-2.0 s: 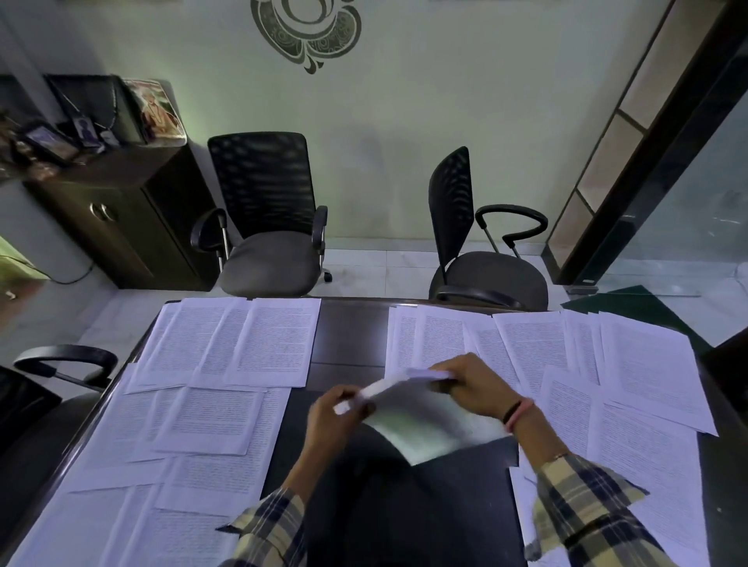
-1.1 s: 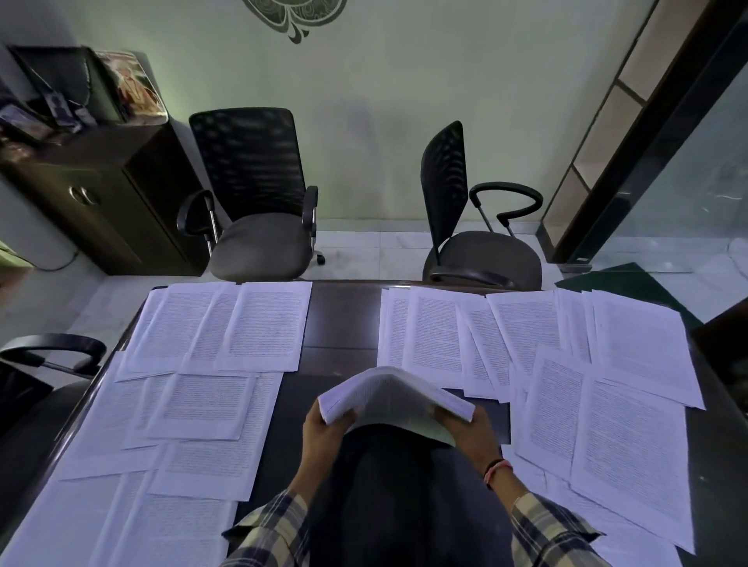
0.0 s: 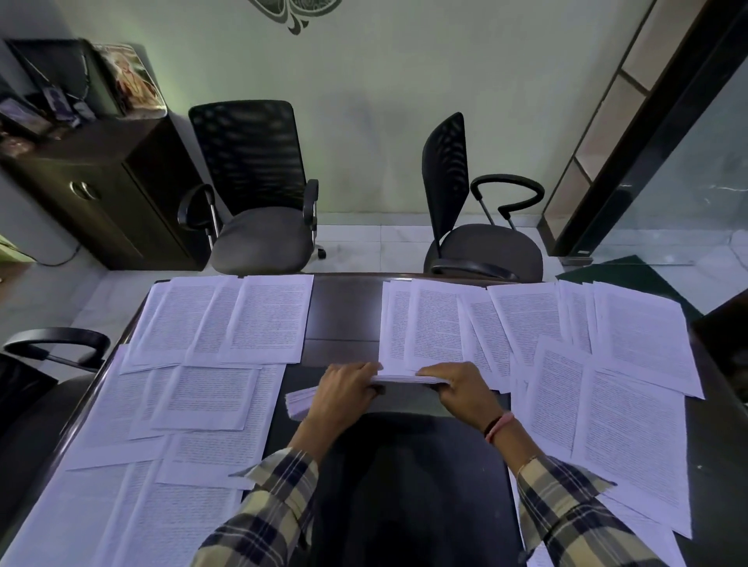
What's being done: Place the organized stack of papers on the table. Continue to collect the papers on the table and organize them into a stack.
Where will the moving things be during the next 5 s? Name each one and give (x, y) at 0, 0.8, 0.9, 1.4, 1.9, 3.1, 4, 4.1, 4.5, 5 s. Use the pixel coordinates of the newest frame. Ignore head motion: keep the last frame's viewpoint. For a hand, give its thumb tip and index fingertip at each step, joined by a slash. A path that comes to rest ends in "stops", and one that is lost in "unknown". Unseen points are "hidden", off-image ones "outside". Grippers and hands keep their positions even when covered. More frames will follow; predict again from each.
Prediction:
stack of printed papers: (392, 392) (387, 390) (387, 392) (388, 393) (390, 395) (386, 466) (389, 469) (389, 469) (392, 461) (392, 461)
left hand: (380, 384)/(377, 372) (360, 396)/(353, 398) (360, 400)/(351, 402) (357, 362)/(354, 375) (343, 405)/(338, 410) (332, 433)/(337, 456) (344, 429)/(347, 448) (346, 424)/(355, 441) (337, 413)/(348, 424) (359, 390)/(365, 407)
right hand: (433, 380)/(416, 374) (423, 384)/(422, 372) (421, 390)/(422, 378) (437, 358)/(431, 355) (437, 401)/(433, 399) (437, 430)/(437, 454) (443, 451)/(437, 479) (441, 445)/(438, 472) (438, 441)/(433, 466) (468, 442)/(465, 456)

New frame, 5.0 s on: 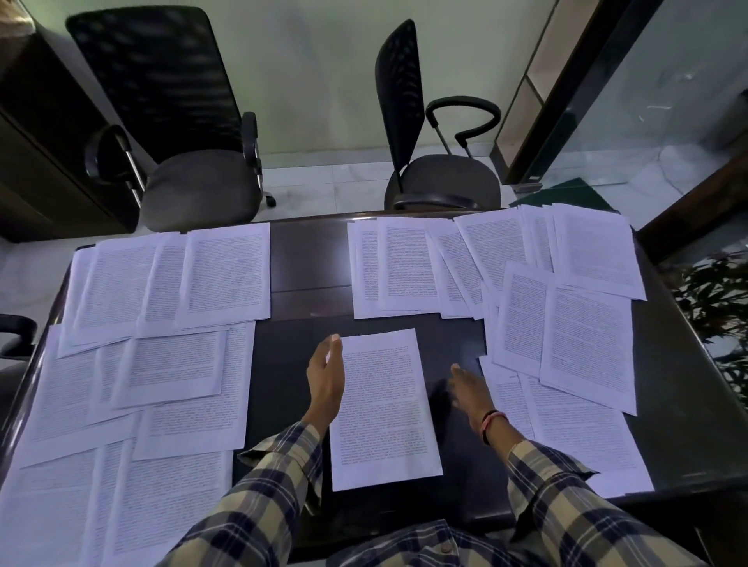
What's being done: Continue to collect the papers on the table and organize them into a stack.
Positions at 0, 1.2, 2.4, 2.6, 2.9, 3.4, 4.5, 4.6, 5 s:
bunch of printed sheets: (569, 336) (561, 331) (532, 321) (529, 308) (525, 300) (564, 324) (573, 398) (575, 392) (585, 301)
left hand: (342, 337)/(348, 352) (533, 327)/(497, 334) (520, 326)/(512, 321) (520, 307)/(508, 300) (519, 286)/(511, 275) (548, 340)/(539, 327) (562, 415)/(544, 409) (560, 407)/(544, 400) (549, 331)/(535, 322)
right hand: (451, 370)/(449, 383) (591, 337)/(615, 330) (584, 343)/(583, 343) (576, 320)/(595, 336) (576, 277)/(543, 291) (592, 331)/(574, 320) (597, 404)/(595, 399) (600, 400)/(597, 393) (620, 324)/(618, 318)

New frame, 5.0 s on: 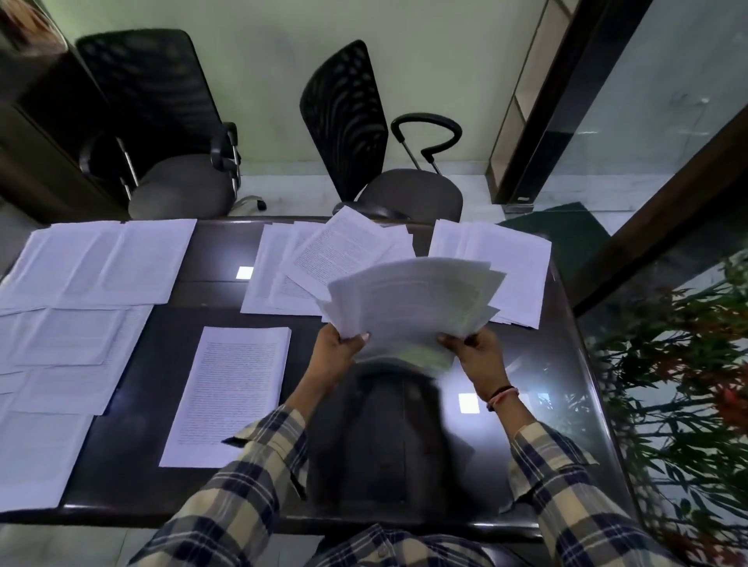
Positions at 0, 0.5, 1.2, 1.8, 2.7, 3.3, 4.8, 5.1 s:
bunch of printed sheets: (411, 313) (394, 330) (384, 329) (368, 273) (376, 312) (371, 307) (311, 362) (253, 392)
left hand: (367, 338)/(361, 329) (363, 298)/(354, 306) (351, 288)/(356, 295) (308, 294)/(309, 311) (353, 307)/(345, 302) (333, 269)/(330, 294) (260, 346)/(267, 356) (205, 376)/(206, 384)
right hand: (441, 339)/(443, 334) (424, 319)/(424, 313) (392, 301)/(410, 315) (407, 254)/(405, 265) (402, 310)/(403, 304) (406, 271)/(396, 277) (345, 331)/(341, 334) (290, 372)/(280, 367)

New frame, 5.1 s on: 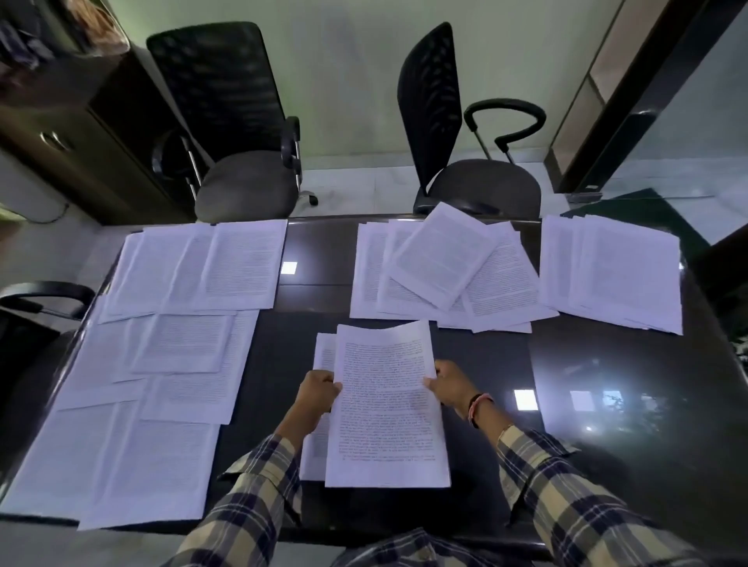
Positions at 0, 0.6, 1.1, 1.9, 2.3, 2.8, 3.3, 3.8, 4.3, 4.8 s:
bunch of printed sheets: (386, 403) (359, 404) (359, 405) (358, 405) (353, 399) stops
bunch of printed sheets: (614, 272) (614, 272) (614, 272) (614, 272) (614, 272) (614, 272) (614, 272) (609, 272) (599, 275) (572, 340)
left hand: (336, 387)/(338, 395) (313, 392)/(310, 399) (313, 392)/(310, 394) (297, 389)/(299, 409) (317, 345)/(331, 372) (456, 328)/(459, 357) (574, 325)/(570, 339) (569, 278)/(532, 273) (566, 288)/(548, 284) (549, 362)/(533, 349)
right hand: (424, 383)/(413, 378) (397, 389)/(405, 391) (396, 389)/(406, 393) (404, 401)/(402, 410) (440, 379)/(435, 391) (554, 378)/(549, 387) (663, 361)/(667, 373) (646, 298)/(690, 311) (631, 301)/(646, 305) (619, 374)/(618, 367)

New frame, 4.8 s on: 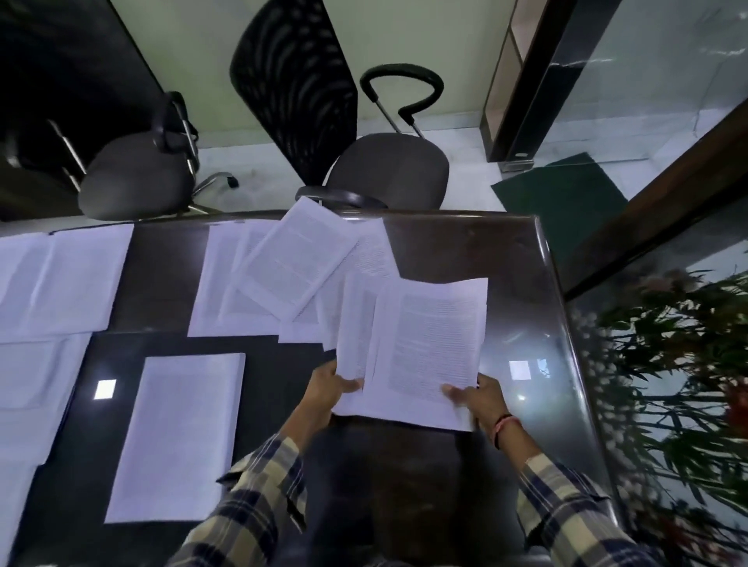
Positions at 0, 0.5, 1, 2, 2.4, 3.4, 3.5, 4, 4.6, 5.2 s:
bunch of printed sheets: (411, 351) (362, 433) (353, 436) (327, 361) (311, 365) (314, 309) (304, 322) (316, 346) (315, 383) (321, 380)
left hand: (366, 384)/(359, 367) (298, 465)/(291, 457) (285, 452)/(285, 453) (277, 388)/(272, 372) (246, 330)/(247, 362) (230, 353)/(247, 334) (240, 350)/(244, 325) (262, 364)/(256, 354) (245, 347)/(237, 390) (272, 393)/(263, 373)
right hand: (443, 390)/(450, 380) (393, 463)/(413, 452) (384, 457)/(410, 449) (353, 383)/(353, 376) (322, 362)/(328, 351) (350, 363)/(351, 348) (342, 376)/(344, 359) (348, 380)/(344, 369) (346, 346)/(331, 362) (340, 381)/(342, 361)

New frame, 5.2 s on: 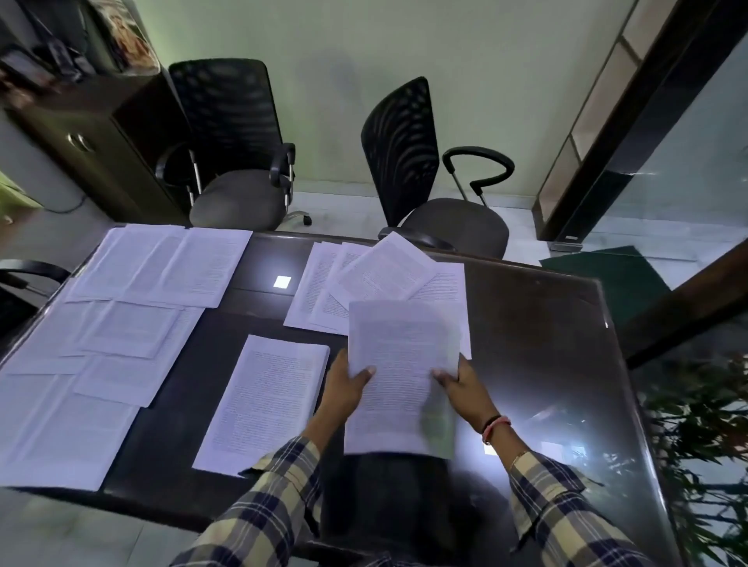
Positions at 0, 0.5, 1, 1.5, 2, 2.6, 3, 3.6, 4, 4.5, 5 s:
bunch of printed sheets: (402, 378) (298, 407) (280, 412) (281, 411) (279, 410) (285, 417) stops
bunch of printed sheets: (376, 281) (376, 281) (376, 281) (376, 281) (376, 281) (376, 281) (373, 284) (377, 289) (386, 297) (427, 279) (416, 308)
left hand: (374, 369)/(366, 353) (250, 385)/(259, 381) (235, 384)/(227, 386) (222, 381)/(220, 381) (224, 383)/(219, 387) (272, 330)/(265, 325) (315, 281)/(293, 281) (354, 292)/(335, 277) (363, 302)/(351, 299) (380, 302)/(372, 307) (380, 315)/(376, 303)
right hand: (434, 369)/(435, 355) (327, 397)/(326, 386) (300, 404)/(304, 396) (314, 402)/(313, 409) (312, 404)/(310, 409) (364, 378)/(365, 384) (435, 326)/(457, 332) (402, 309)/(422, 305) (404, 307)/(412, 314) (436, 320)/(437, 323) (435, 330)/(442, 311)

